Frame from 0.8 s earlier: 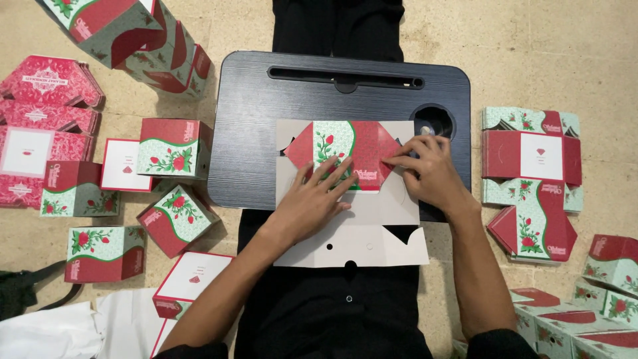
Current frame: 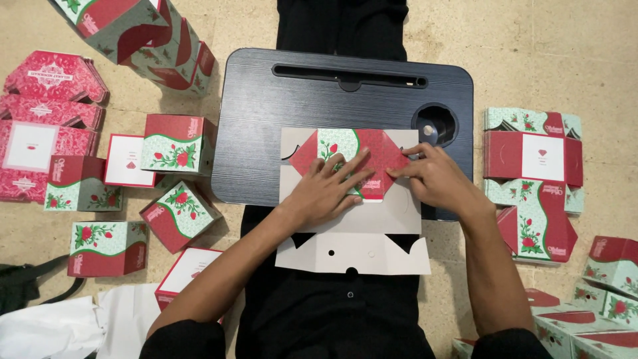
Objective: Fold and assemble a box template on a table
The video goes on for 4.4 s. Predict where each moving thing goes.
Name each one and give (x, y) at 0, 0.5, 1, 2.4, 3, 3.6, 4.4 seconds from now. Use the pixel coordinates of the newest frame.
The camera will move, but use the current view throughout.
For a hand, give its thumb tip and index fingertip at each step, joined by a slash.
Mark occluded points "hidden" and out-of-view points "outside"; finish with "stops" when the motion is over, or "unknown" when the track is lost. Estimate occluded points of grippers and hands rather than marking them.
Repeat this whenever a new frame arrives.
right hand: (411, 175)/(393, 178) (388, 125)/(394, 91) (376, 131)/(381, 88) (323, 127)/(332, 75) (308, 127)/(314, 80) (326, 129)/(327, 87) (371, 130)/(373, 92)

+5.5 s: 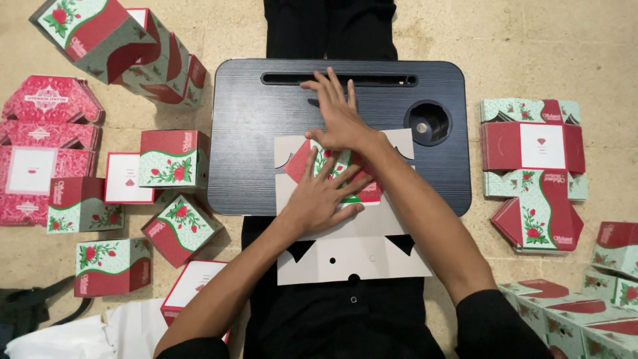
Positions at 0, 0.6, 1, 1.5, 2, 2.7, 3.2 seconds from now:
left hand: (362, 207)/(373, 177) (368, 217)/(362, 159) (366, 216)/(364, 163) (349, 138)/(350, 107) (367, 181)/(373, 159) (365, 183)/(376, 163) (353, 158)/(354, 145)
right hand: (307, 136)/(302, 88) (380, 144)/(395, 94) (406, 143)/(413, 132) (404, 144)/(411, 134) (403, 143)/(411, 133) (405, 159)/(394, 132) (384, 174)/(369, 154)

